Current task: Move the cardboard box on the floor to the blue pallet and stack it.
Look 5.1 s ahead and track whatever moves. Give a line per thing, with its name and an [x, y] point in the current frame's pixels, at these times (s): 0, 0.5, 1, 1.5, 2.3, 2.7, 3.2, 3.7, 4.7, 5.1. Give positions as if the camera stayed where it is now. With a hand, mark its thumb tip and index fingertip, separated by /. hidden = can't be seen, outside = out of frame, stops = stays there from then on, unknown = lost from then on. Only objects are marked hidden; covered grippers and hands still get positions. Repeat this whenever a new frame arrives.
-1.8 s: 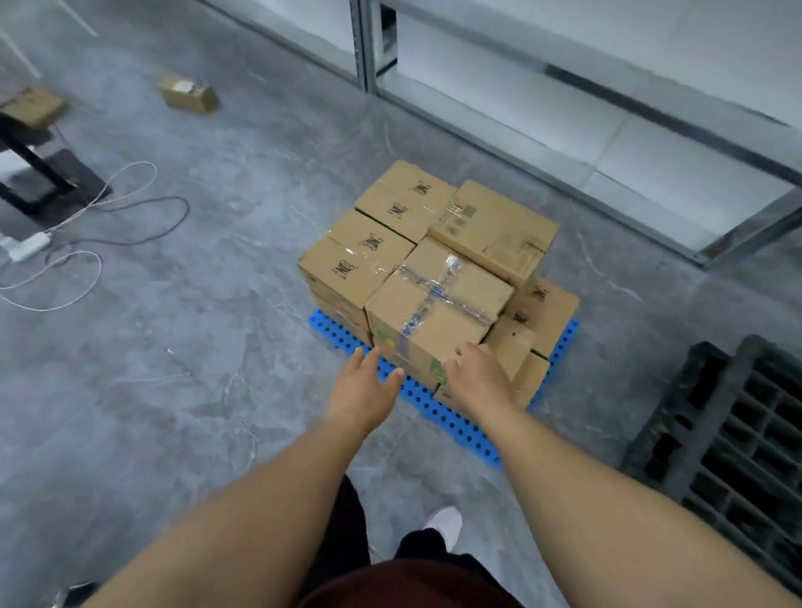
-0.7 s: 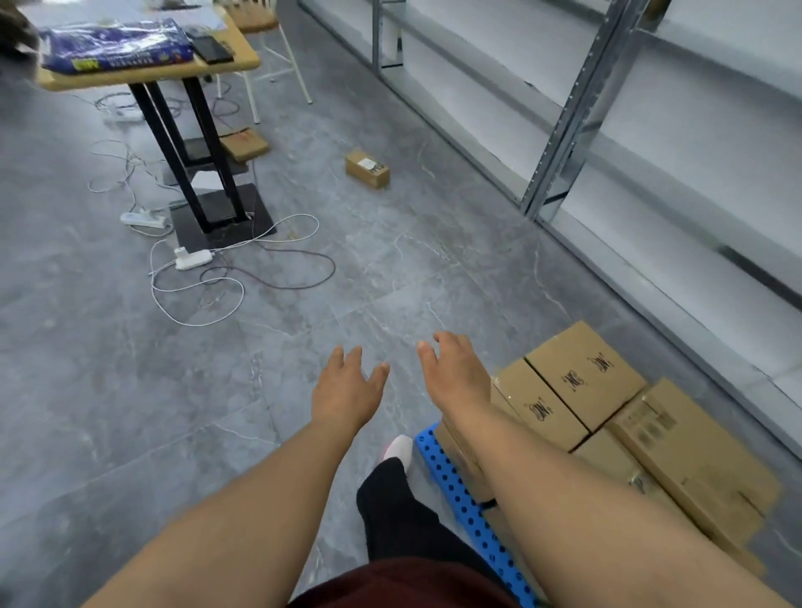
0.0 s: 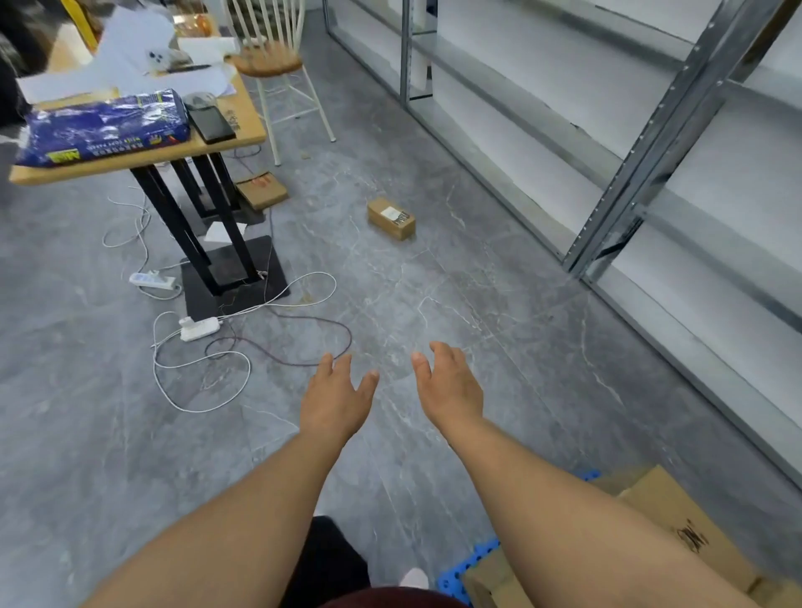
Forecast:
small oblong cardboard box with white label: [391, 218] [391, 218] [391, 218] [391, 218] [391, 218] [391, 218] [386, 216] [388, 209] [363, 116] [338, 113]
left hand: [372, 368]/[344, 349] [344, 230]/[325, 224] [326, 175]/[310, 161] [370, 118]/[355, 114] [380, 114]/[367, 116] [390, 164]/[377, 169] [391, 213]/[380, 219] [391, 206]/[382, 207] [374, 112]/[361, 112] [363, 105]/[343, 107]
right hand: [418, 349]/[431, 341] [379, 215]/[395, 216] [359, 161]/[373, 158] [390, 110]/[398, 113] [394, 112]/[401, 115] [401, 164]/[407, 168] [405, 207]/[407, 211] [406, 202]/[405, 206] [387, 101]/[382, 104] [369, 93]/[361, 98]

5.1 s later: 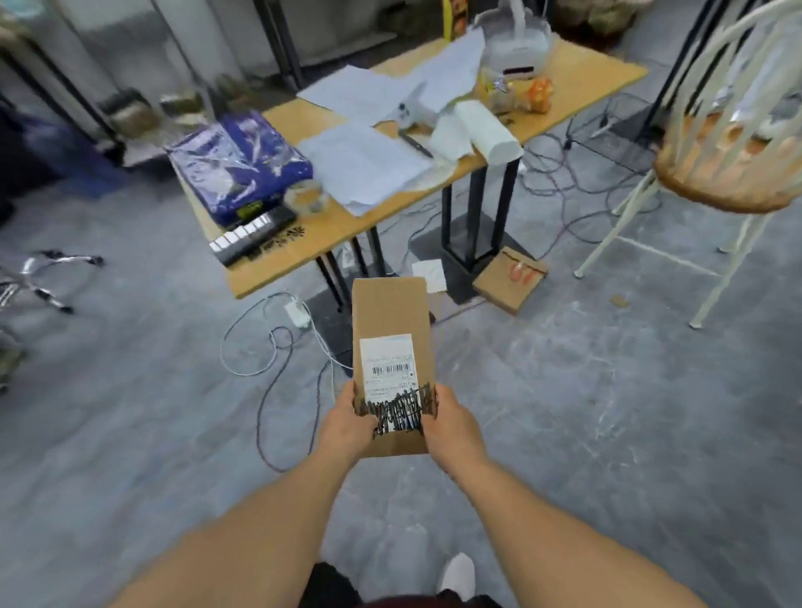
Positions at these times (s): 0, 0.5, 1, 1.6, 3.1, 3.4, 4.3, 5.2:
small oblong cardboard box with white label: [393, 364] [240, 400] outside outside outside outside outside outside
left hand: [369, 415]/[359, 375] [212, 468]/[205, 431] outside outside outside outside outside outside
right hand: [432, 413]/[425, 398] [279, 434]/[273, 415] [11, 499]/[2, 483] outside outside outside outside outside

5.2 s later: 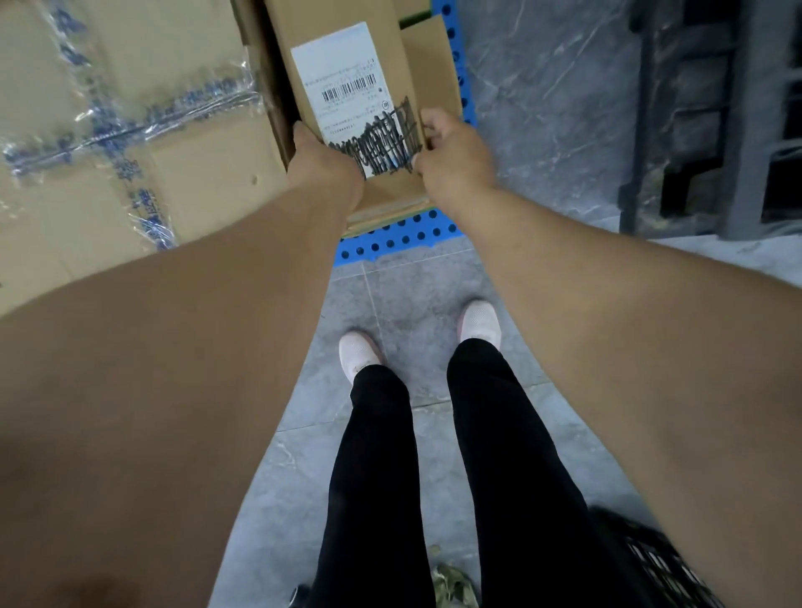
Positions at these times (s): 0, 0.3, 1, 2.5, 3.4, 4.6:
small oblong cardboard box with white label: [348, 88] [346, 99] [328, 78] [328, 78] hidden hidden
left hand: [348, 191]/[348, 182] [320, 205]/[317, 204] [268, 177]/[264, 147] outside outside outside
right hand: [428, 159]/[408, 120] [427, 168]/[414, 120] [442, 129]/[432, 98] outside unknown

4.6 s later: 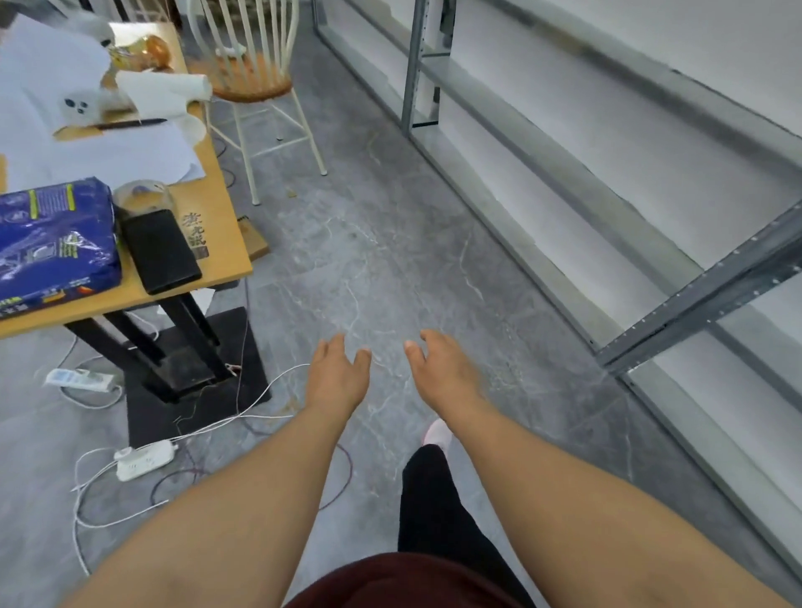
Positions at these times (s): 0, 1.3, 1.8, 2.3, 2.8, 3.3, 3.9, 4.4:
flat cardboard box with red heart print: [252, 238] [252, 238] [252, 238] [252, 238] [252, 238] [233, 236] [263, 228] [284, 191]
left hand: [363, 345]/[334, 330] [289, 130]/[267, 135] [284, 123]/[266, 129] [265, 161]/[249, 163] [245, 223]/[232, 228] [230, 249]/[223, 253] [257, 243]/[247, 248] [284, 204]/[278, 207]
right hand: [410, 338]/[422, 330] [308, 112]/[315, 119] [304, 104]/[308, 111] [288, 139]/[289, 145] [270, 209]/[275, 212] [261, 236]/[264, 238] [291, 218]/[290, 221] [314, 175]/[312, 181]

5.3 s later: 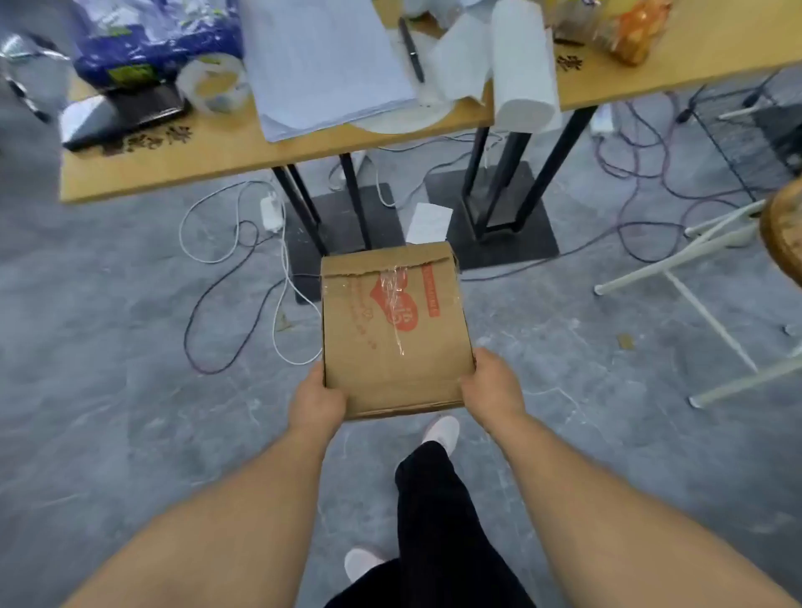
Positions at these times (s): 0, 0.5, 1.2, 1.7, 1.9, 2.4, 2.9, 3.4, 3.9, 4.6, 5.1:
flat cardboard box with red heart print: [395, 331] [165, 418] outside outside outside outside outside outside outside outside outside
left hand: [334, 395]/[333, 362] [120, 537]/[101, 499] outside outside outside outside outside outside outside outside outside
right hand: [474, 373]/[465, 363] [264, 415]/[260, 403] outside outside outside outside outside outside outside outside outside

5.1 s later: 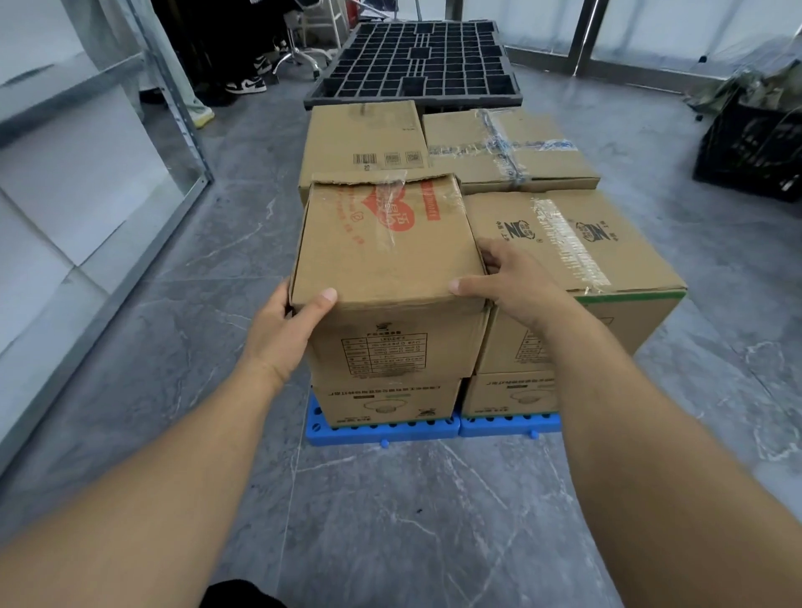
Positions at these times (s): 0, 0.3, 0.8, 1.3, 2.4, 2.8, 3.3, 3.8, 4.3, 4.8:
left hand: [335, 291]/[324, 274] [344, 300]/[322, 274] [336, 294]/[313, 268] [335, 298]/[280, 260] [329, 395]/[305, 371] [328, 376]/[320, 367] [324, 375]/[321, 372] [368, 410]/[359, 394] [461, 388]/[444, 380] [446, 388]/[417, 377]
right hand: [444, 285]/[459, 242] [450, 304]/[461, 243] [453, 288]/[470, 232] [451, 295]/[457, 257] [491, 388]/[485, 383] [475, 384]/[468, 375] [476, 386]/[468, 384] [528, 416]/[522, 416] [607, 405]/[628, 417] [590, 364]/[594, 343]

